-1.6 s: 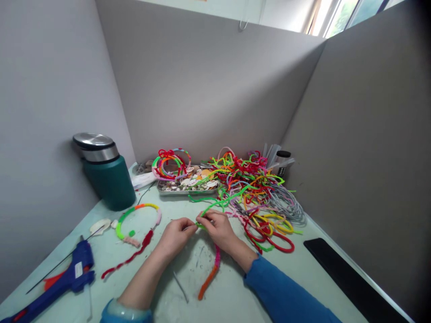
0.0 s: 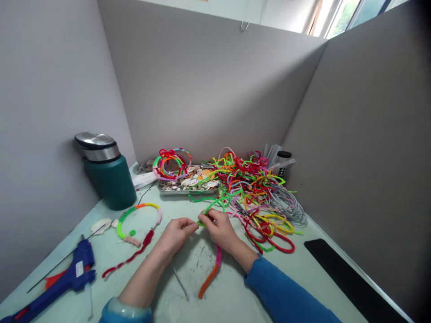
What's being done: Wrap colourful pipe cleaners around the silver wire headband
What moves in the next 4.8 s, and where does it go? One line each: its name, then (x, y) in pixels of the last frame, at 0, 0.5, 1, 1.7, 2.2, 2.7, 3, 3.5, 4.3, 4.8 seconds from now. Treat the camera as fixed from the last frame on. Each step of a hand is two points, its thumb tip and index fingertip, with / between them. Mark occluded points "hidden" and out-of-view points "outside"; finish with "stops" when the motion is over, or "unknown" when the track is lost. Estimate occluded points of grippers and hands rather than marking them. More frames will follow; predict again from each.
long green pipe cleaner: (222, 200) (225, 208) (233, 222) (236, 251) (241, 262) (246, 258) (244, 263) (240, 234) (239, 239) (247, 247)
left hand: (201, 223)/(198, 230) (196, 223)/(196, 227) (192, 228)/(193, 230) (191, 228)/(192, 231) (193, 225)/(194, 228) (195, 221)/(197, 223) (193, 224)/(195, 226) (192, 232)/(193, 235) (192, 225)/(192, 228) (195, 223)/(197, 225)
right hand: (201, 217)/(201, 222) (200, 222)/(198, 225) (198, 229)/(200, 230) (200, 228)/(198, 229) (202, 227)/(198, 226) (201, 222)/(200, 225) (202, 223)/(199, 224) (197, 235)/(200, 233) (202, 227)/(203, 230) (202, 223)/(203, 228)

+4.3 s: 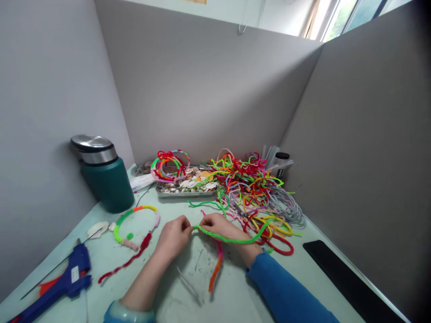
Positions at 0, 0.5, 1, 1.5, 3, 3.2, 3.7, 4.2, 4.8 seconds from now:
wire headband partly wrapped in orange, pink and lime: (220, 253) (220, 254) (221, 257) (220, 257) (218, 257) stops
long green pipe cleaner: (238, 241) (245, 250) (244, 261) (241, 231) (234, 217) (240, 273) (197, 284) (198, 284) (199, 295)
left hand: (190, 228)/(190, 230) (193, 226)/(195, 228) (193, 226)/(195, 228) (193, 229)/(196, 230) (195, 226)/(198, 229) (194, 226)/(197, 228) (196, 229)/(198, 234) (200, 228)/(199, 232) (195, 228)/(198, 230)
right hand: (200, 229)/(201, 232) (200, 226)/(201, 230) (200, 225)/(198, 227) (199, 223)/(197, 226) (200, 223)/(196, 225) (200, 225)/(194, 226) (200, 229)/(195, 230) stops

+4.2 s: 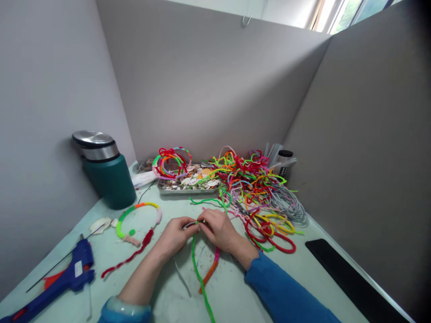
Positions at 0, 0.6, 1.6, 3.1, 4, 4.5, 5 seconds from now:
long green pipe cleaner: (200, 281) (201, 292) (160, 203) (164, 208) (163, 228) (167, 255) (167, 259)
left hand: (202, 226)/(201, 229) (196, 225)/(199, 227) (185, 219)/(195, 209) (195, 226)/(201, 226) (196, 224)/(196, 228) (201, 225)/(198, 228) (200, 227)/(198, 226)

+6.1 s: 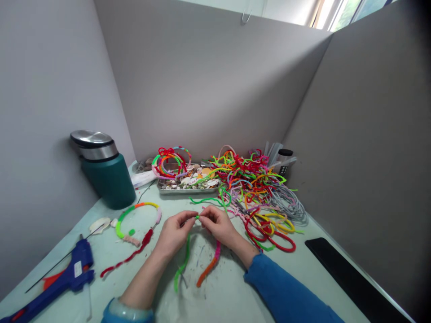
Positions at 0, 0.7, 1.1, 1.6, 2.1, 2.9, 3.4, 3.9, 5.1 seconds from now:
long green pipe cleaner: (184, 264) (165, 212) (165, 205) (165, 207) (165, 203) (168, 248) (171, 289) (170, 285) (164, 207)
left hand: (196, 219)/(199, 214) (198, 218)/(197, 222) (198, 221)/(197, 223) (198, 222)/(197, 221) (198, 219)/(196, 223) (201, 221)/(196, 221) (195, 225)/(198, 225) (197, 222)/(199, 225) (198, 217)/(195, 215)

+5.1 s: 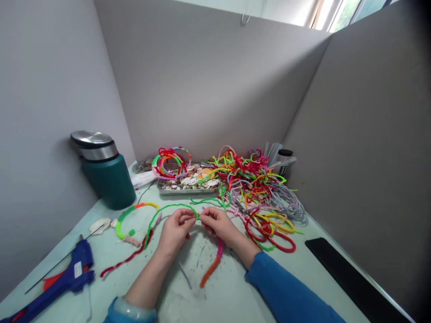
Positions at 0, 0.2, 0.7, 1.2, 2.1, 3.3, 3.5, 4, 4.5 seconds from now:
wire headband partly wrapped in orange, pink and lime: (220, 249) (221, 249) (227, 254) (233, 250) stops
long green pipe cleaner: (164, 207) (164, 212) (170, 213) (179, 208) (173, 208) (207, 181) (184, 205) (174, 249) (172, 255)
left hand: (198, 217)/(195, 215) (200, 217)/(194, 214) (205, 219)/(207, 222) (216, 214)/(214, 217) (212, 218)/(209, 221) (214, 219)/(214, 227) (214, 219)/(212, 230) (212, 216)/(209, 227) (215, 220)/(210, 225)
right hand: (201, 217)/(203, 221) (201, 216)/(204, 221) (207, 218)/(209, 219) (218, 213)/(217, 215) (213, 217)/(213, 220) (217, 214)/(217, 213) (216, 216)/(215, 216) (210, 229)/(207, 228) (216, 219)/(211, 221)

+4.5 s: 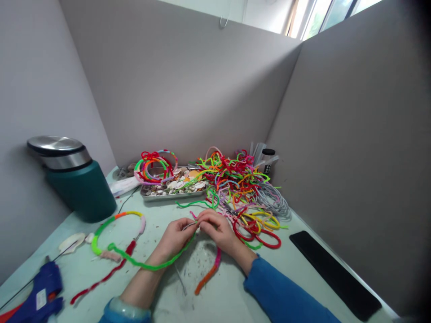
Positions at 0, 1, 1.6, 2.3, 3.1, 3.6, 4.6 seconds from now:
wire headband partly wrapped in orange, pink and lime: (219, 256) (220, 255) (223, 245) (223, 249) (222, 253) (221, 254) (219, 257)
long green pipe cleaner: (156, 267) (161, 274) (177, 261) (189, 192) (156, 216) (155, 219) (161, 238)
left hand: (202, 224)/(197, 230) (196, 229)/(201, 227) (199, 222)/(202, 218) (201, 220)/(200, 220) (198, 221)/(198, 224) (201, 225)/(198, 225) (199, 227)/(197, 228)
right hand: (202, 223)/(198, 226) (203, 219)/(202, 224) (204, 220)/(195, 217) (208, 218)/(199, 212) (201, 224)/(199, 221) (201, 225)/(200, 224) (203, 225)/(198, 226)

